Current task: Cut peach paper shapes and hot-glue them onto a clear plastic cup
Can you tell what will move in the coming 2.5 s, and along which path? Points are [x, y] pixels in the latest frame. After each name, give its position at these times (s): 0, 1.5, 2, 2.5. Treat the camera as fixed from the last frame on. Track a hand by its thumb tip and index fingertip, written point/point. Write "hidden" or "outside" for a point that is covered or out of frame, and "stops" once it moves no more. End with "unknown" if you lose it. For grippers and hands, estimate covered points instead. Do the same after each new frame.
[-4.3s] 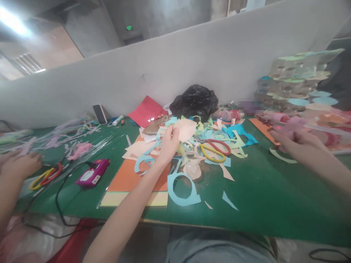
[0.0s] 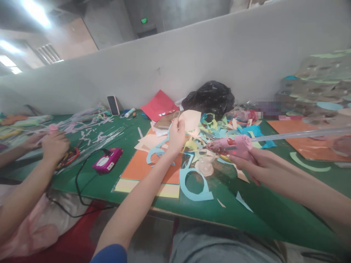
pink hot glue gun: [236, 146] [234, 152] [245, 154] [259, 164]
right hand: [227, 156]/[249, 170] [226, 164]/[248, 178] [237, 168]/[256, 186] [250, 179]/[277, 200]

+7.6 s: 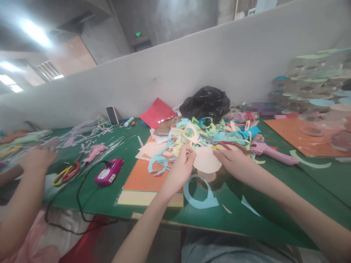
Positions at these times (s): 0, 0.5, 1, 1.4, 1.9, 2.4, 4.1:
peach paper piece: [207, 160] [207, 160] [196, 162] [195, 162] [198, 162] [209, 163] [189, 128]
left hand: [195, 153]/[193, 156] [195, 153]/[194, 155] [184, 146]/[188, 153] [183, 146]/[189, 152] [184, 146]/[188, 151] [207, 158]/[200, 153] [192, 131]/[187, 123]
right hand: [215, 151]/[214, 162] [215, 150]/[217, 164] [195, 171]/[195, 150] [192, 176]/[192, 154] [194, 178]/[197, 155] unknown

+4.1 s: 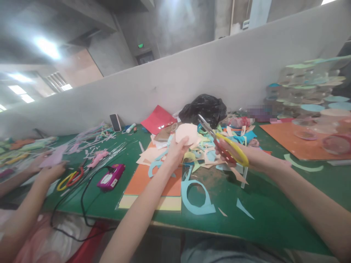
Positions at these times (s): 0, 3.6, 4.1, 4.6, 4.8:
left hand: [190, 136]/[185, 130] [191, 139]/[190, 137] [193, 140]/[192, 141] [194, 140]/[194, 139] [193, 140]/[193, 139]

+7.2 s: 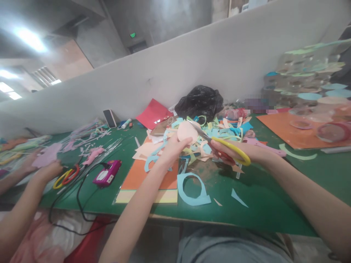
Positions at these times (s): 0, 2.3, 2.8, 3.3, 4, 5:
left hand: [192, 139]/[190, 135] [189, 134]/[185, 132] [191, 137]/[189, 137] [190, 132]/[186, 128] [193, 136]/[189, 133] [186, 133]/[184, 129]

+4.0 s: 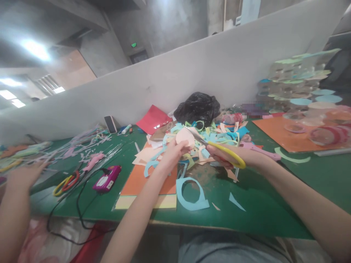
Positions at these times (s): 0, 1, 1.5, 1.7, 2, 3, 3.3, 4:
left hand: [191, 141]/[187, 138] [185, 139]/[183, 135] [184, 139]/[183, 138] [185, 138]/[184, 136] [183, 137]/[179, 134] [186, 139]/[185, 137] [185, 138]/[184, 136] [189, 141]/[187, 138]
right hand: [205, 151]/[221, 158] [205, 152]/[215, 162] [204, 148]/[217, 161] [202, 147]/[214, 159] [200, 149]/[216, 158] [204, 153]/[218, 162] [205, 151]/[222, 163] [203, 150]/[213, 161]

